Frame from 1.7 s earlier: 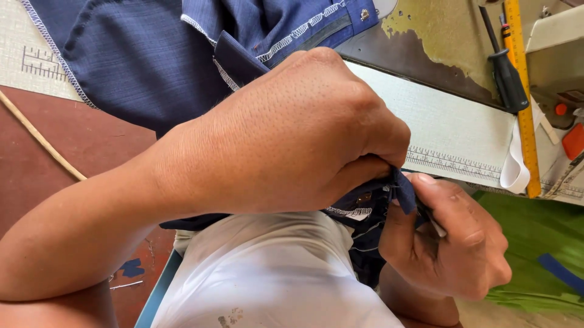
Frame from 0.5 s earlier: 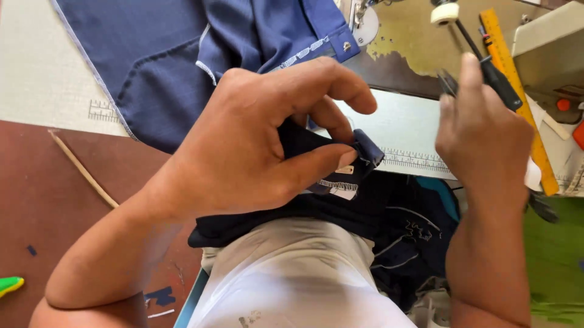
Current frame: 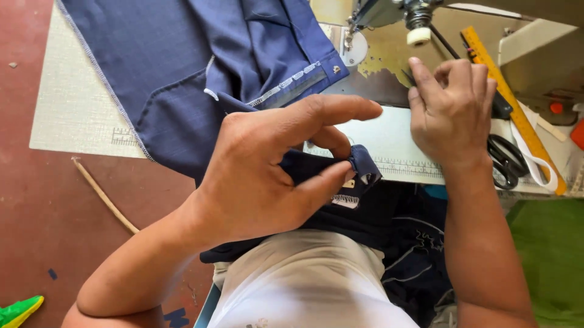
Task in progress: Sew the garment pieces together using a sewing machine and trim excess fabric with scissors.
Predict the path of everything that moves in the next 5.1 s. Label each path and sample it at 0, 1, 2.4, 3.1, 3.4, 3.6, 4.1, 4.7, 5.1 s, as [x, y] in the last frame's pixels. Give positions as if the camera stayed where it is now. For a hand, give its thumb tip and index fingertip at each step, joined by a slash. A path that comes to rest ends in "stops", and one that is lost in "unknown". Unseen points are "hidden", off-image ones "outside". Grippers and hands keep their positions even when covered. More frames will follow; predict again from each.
navy blue trousers: [224, 100] [208, 107] [198, 121] [210, 114] [200, 118] [195, 120] [195, 120] [204, 119] [209, 119]
black tailor's scissors: [467, 132] [432, 127] stops
left hand: [343, 163]/[369, 113] [338, 172]/[353, 121] [345, 172]/[319, 181] [331, 178]/[321, 195] [332, 178]/[325, 191] [322, 200]/[331, 188] [324, 201]/[326, 187] [341, 179]/[330, 180] [375, 204]/[345, 169]
right hand: [414, 89]/[418, 56] [373, 161]/[372, 155] [384, 172]/[414, 171] [374, 181]/[392, 185] [382, 173]/[386, 171] [377, 187]/[385, 166] [381, 175]/[384, 158] [387, 199]/[385, 168] [383, 183]/[377, 171]

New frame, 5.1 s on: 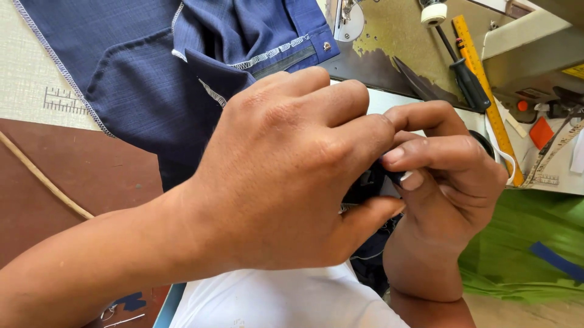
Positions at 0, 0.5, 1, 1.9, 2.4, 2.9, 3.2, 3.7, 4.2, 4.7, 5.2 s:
navy blue trousers: [199, 77] [215, 80] [209, 74] [227, 71] [206, 75] [203, 78] [202, 80] [212, 78] [224, 75] [230, 83] [240, 87]
left hand: [394, 193]/[368, 153] [364, 174]/[352, 155] [379, 167]/[359, 163] [372, 169]/[355, 170] [379, 161]/[359, 171] [351, 142]/[360, 174] [348, 152]/[353, 176] [343, 153]/[350, 189] [359, 165]/[353, 201] [355, 173]/[354, 201] [367, 175]/[354, 197]
right hand: [410, 171]/[397, 156] [421, 167]/[397, 141] [393, 193]/[397, 165] [387, 199]/[424, 159] [418, 188]/[428, 167] [400, 179]/[407, 170] [387, 163]/[404, 163] [394, 158]/[399, 148] [393, 191]/[402, 168] [390, 162]/[404, 173] [390, 174]/[405, 176]

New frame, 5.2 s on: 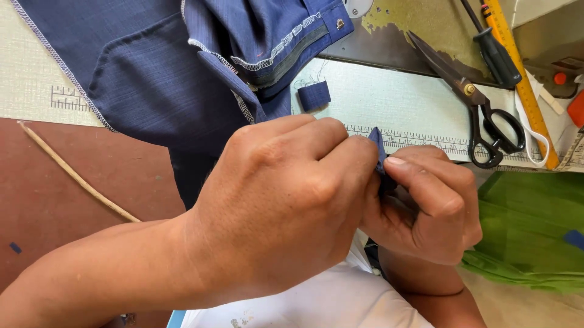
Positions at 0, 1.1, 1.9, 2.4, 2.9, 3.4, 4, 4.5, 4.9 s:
navy blue trousers: [210, 75] [193, 76] [195, 78] [204, 76] [228, 73] [253, 62] [227, 54] outside outside
left hand: [352, 165]/[337, 189] [343, 148]/[328, 187] [332, 165]/[329, 186] [346, 151]/[319, 173] [365, 165]/[355, 156] [360, 160]/[364, 154] [355, 155]/[353, 133] [372, 104]/[376, 92] [367, 104]/[366, 99]
right hand: [382, 162]/[399, 164] [367, 165]/[391, 148] [367, 155]/[387, 156] [371, 153]/[373, 149] [354, 206]/[380, 172] [506, 136]/[492, 130] [343, 160]/[396, 105] unknown

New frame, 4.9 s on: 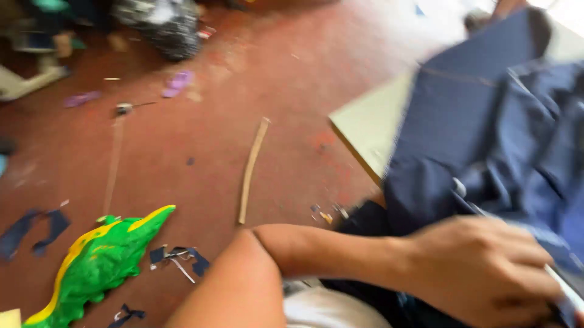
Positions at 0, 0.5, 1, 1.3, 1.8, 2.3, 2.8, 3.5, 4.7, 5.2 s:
navy blue trousers: [484, 173] [476, 222] [485, 228] [487, 229] [483, 229] [483, 232] [473, 228] [471, 228] [474, 230] [486, 237]
left hand: [546, 300]/[546, 297] outside outside outside outside outside outside outside outside outside

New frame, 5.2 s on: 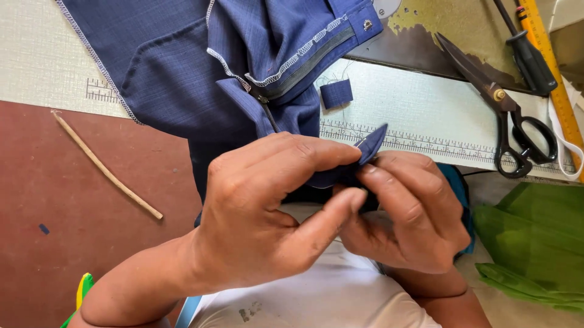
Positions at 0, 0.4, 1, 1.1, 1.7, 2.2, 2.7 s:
navy blue trousers: [228, 77] [241, 75] [236, 80] [235, 81] [240, 83] [219, 76] [226, 74]
left hand: [359, 187]/[352, 160] [370, 186]/[364, 173] [363, 181]/[348, 181] [362, 182]/[347, 182] [364, 180]/[341, 175] [338, 185]/[334, 107] [319, 141]/[322, 123]
right hand: [356, 189]/[365, 172] [396, 188]/[383, 150] [434, 161]/[419, 160] [436, 168]/[419, 165] [412, 165]/[409, 154] [300, 187]/[339, 139] [445, 112]/[464, 85]

